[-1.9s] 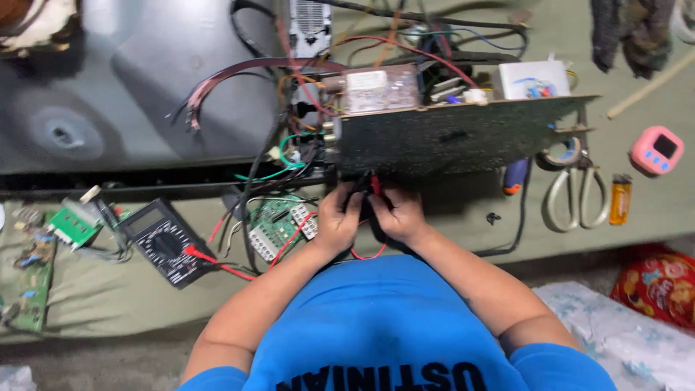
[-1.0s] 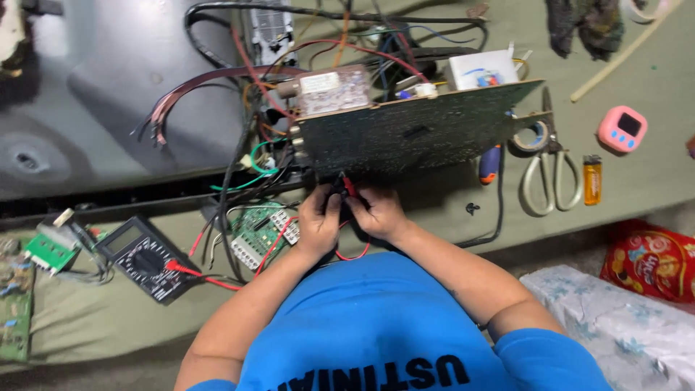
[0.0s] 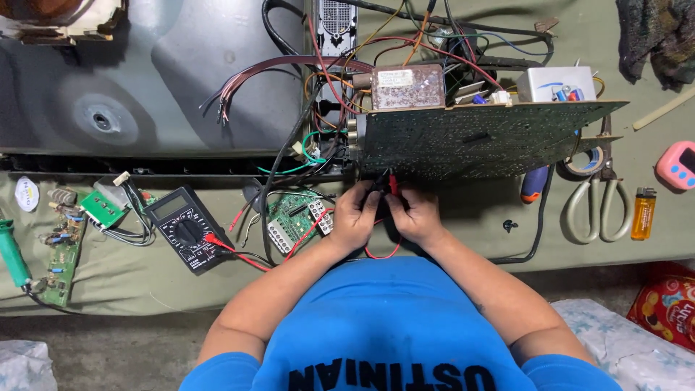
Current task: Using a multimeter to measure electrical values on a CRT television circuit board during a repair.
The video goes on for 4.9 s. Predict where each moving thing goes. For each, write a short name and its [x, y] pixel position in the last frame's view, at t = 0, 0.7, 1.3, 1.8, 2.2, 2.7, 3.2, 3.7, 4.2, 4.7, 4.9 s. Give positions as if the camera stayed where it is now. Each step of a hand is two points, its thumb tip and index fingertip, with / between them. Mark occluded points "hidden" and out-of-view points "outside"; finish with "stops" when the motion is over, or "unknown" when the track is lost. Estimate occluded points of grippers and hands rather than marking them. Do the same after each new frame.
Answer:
right hand: [391, 198]/[393, 206] [393, 201]/[394, 205] [400, 197]/[399, 194] [398, 197]/[398, 195] [392, 201]/[390, 196] [391, 202]/[391, 199] [394, 203]/[394, 207] [396, 201]/[397, 209] [395, 198]/[394, 201] [395, 197]/[399, 210] [394, 197]/[398, 208]

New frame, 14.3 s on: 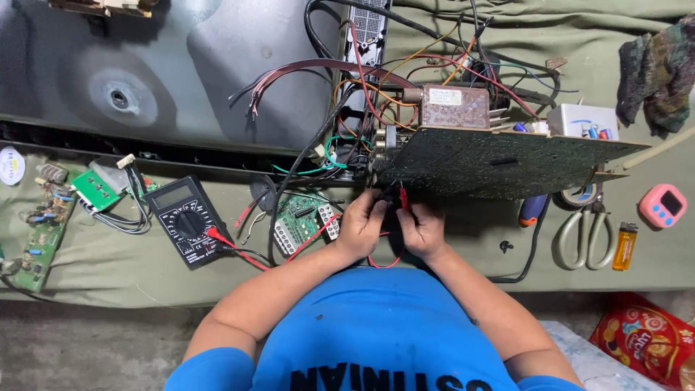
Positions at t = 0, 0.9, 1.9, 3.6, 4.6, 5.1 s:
red multimeter probe: [404, 199] [394, 201] [400, 198] [413, 234] [420, 239] [412, 229]
black multimeter probe: [387, 195] [379, 198] [391, 199] [387, 226] [399, 225] [398, 215]
right hand: [401, 211]/[400, 219] [396, 211]/[396, 221] [399, 212]/[399, 218] [392, 236]/[382, 229] [393, 226]/[401, 241] [388, 227]/[396, 230]

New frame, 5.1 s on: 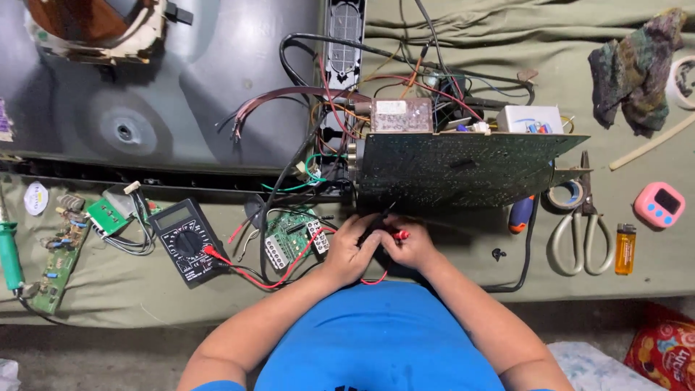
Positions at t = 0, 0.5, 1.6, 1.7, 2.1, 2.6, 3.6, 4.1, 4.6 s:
red multimeter probe: [400, 235] [384, 212] [386, 208] [385, 207] [388, 207] stops
black multimeter probe: [380, 219] [367, 216] [371, 209] stops
left hand: [377, 235]/[380, 218] [360, 224]/[373, 229] [366, 222]/[375, 217] stops
right hand: [376, 233]/[385, 236] [381, 222]/[379, 226] [388, 221]/[390, 234] stops

